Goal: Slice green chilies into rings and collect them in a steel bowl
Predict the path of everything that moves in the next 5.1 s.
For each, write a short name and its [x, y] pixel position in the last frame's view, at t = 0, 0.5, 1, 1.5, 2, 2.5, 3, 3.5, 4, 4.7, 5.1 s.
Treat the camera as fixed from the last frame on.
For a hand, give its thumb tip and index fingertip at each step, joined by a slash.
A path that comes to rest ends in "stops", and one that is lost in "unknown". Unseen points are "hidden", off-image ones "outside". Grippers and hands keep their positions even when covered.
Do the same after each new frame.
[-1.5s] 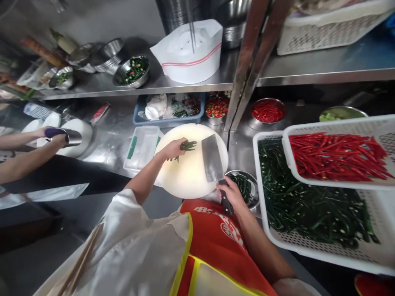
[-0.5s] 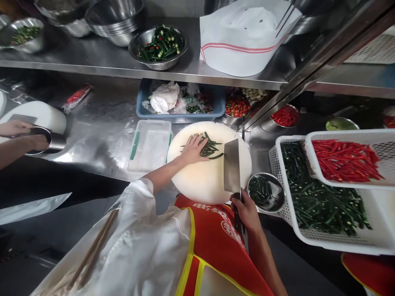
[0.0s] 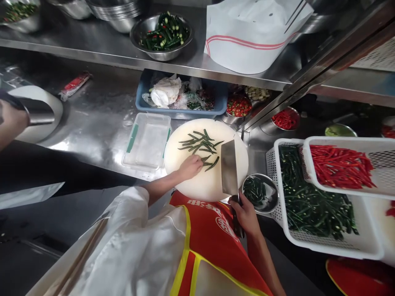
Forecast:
steel cleaver with black handle: [230, 175] [230, 185] [225, 180] [221, 176] [217, 174] [212, 171] [207, 168] [220, 171] [219, 169] [211, 168] [209, 166]
handful of green chilies: [201, 146] [198, 145] [197, 143] [192, 143] [184, 137] stops
left hand: [203, 166]/[202, 167] [207, 162]/[206, 161] [205, 172]/[205, 169] [197, 159]/[196, 162] [202, 171]/[199, 169] [201, 168]/[201, 168] [198, 167]/[199, 167] [185, 166]/[192, 163] [185, 165]/[191, 156] [194, 168]/[195, 164] [197, 165]/[196, 166]
right hand: [231, 201]/[229, 199] [245, 218]/[238, 199] unknown

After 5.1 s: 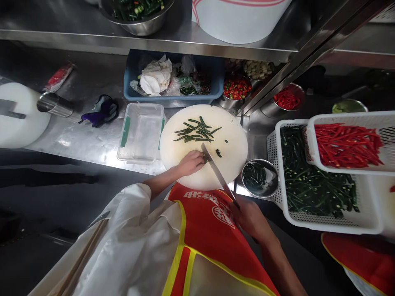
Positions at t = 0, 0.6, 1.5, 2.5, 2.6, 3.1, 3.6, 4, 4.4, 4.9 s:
steel cleaver with black handle: [218, 172] [213, 167] [222, 172] [233, 163] [233, 162] [232, 159] [233, 158] [231, 157] [228, 155] [226, 149]
handful of green chilies: [197, 132] [197, 132] [197, 132] [203, 122] [205, 121] [205, 122] [204, 123] [200, 122] [197, 117] [197, 117]
left hand: [205, 165]/[204, 165] [206, 164]/[205, 164] [193, 154]/[194, 153] [198, 129]/[199, 132] [202, 129]/[203, 132] [214, 136]/[216, 131] [214, 131]/[214, 129] [212, 142]/[212, 141] [215, 151]/[214, 149] [215, 149]/[214, 147]
right hand: [231, 201]/[224, 192] [225, 191]/[221, 186] [230, 193]/[230, 198] [234, 182]/[238, 192] [234, 181]/[237, 191] [234, 179]/[236, 189] [233, 177]/[236, 187] [232, 176]/[229, 175] [234, 177]/[229, 171] [234, 169]/[230, 168]

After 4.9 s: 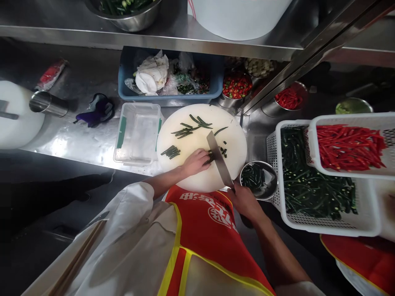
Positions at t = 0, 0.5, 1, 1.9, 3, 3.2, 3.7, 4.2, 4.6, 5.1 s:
steel cleaver with black handle: [222, 166] [225, 166] [226, 163] [227, 163] [215, 159] [218, 159] [218, 157] [215, 151] [218, 151] [224, 150]
left hand: [211, 165]/[210, 163] [202, 161]/[202, 161] [200, 159]/[211, 167] [208, 168]/[206, 151] [205, 163]/[205, 160] [206, 158]/[207, 158] [209, 154]/[209, 154] [209, 152]/[209, 153] [191, 152]/[190, 151] [185, 127]/[185, 128]
right hand: [231, 189]/[227, 187] [231, 186]/[229, 189] [231, 186]/[231, 189] [231, 185]/[228, 182] [220, 183]/[217, 176] [223, 183]/[219, 177] [226, 182]/[221, 178] [223, 173]/[219, 170] [226, 170]/[223, 171] [225, 169]/[225, 173]

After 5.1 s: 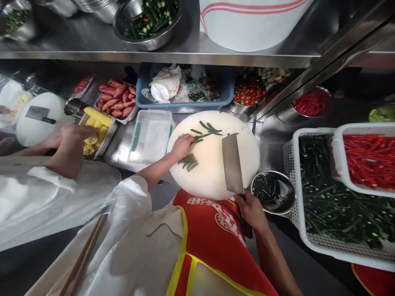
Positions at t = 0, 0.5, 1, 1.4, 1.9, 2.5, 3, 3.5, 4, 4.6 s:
steel cleaver with black handle: [233, 171] [233, 169] [233, 168] [229, 167] [226, 165] [230, 164] [226, 157] [234, 165] [238, 163] [236, 161]
handful of green chilies: [196, 141] [200, 145] [197, 144] [200, 146] [202, 147] [204, 146] [204, 144] [205, 150] [206, 145] [205, 145]
left hand: [193, 143]/[194, 144] [205, 141]/[210, 142] [196, 139]/[197, 139] [203, 143]/[203, 145] [208, 148]/[207, 148] [215, 154]/[214, 155] [216, 154]/[215, 155] [214, 152]/[216, 155] [208, 144]/[215, 143] [211, 154]/[213, 152]
right hand: [234, 194]/[234, 197] [234, 192]/[235, 197] [234, 190]/[234, 194] [233, 191]/[229, 186] [231, 190]/[228, 184] [235, 189]/[231, 185] [234, 179]/[231, 176] [241, 185]/[239, 189] [242, 184]/[242, 191] [240, 184]/[236, 182]

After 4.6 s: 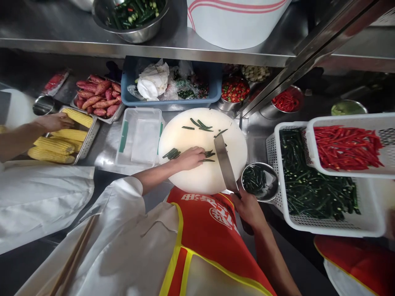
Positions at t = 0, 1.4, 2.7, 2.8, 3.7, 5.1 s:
steel cleaver with black handle: [227, 169] [220, 159] [221, 163] [222, 163] [222, 166] [225, 138]
handful of green chilies: [196, 154] [180, 154] [182, 143] stops
left hand: [202, 163]/[204, 160] [208, 170]/[207, 171] [188, 132]/[190, 135] [194, 132]/[196, 135] [195, 121]/[197, 120] [198, 118]/[198, 116]
right hand: [232, 193]/[229, 190] [228, 179]/[229, 184] [226, 182]/[222, 184] [226, 183]/[222, 184] [226, 187]/[221, 185] [223, 156]/[225, 161]

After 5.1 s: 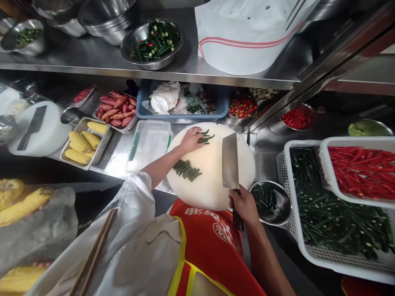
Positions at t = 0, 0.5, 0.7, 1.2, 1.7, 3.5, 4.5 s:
steel cleaver with black handle: [231, 169] [222, 160] [221, 159] [219, 159] [217, 157] [226, 160] [222, 159]
left hand: [203, 144]/[203, 141] [205, 147]/[205, 145] [205, 146]/[205, 146] [205, 146]/[205, 146] [205, 146]/[206, 146] [203, 145]/[212, 146] [204, 145]/[205, 143]
right hand: [230, 189]/[232, 195] [225, 183]/[222, 180] [225, 182]/[221, 179] [224, 181]/[220, 178] [225, 179]/[222, 175] [227, 181]/[229, 187] [226, 181]/[222, 179]

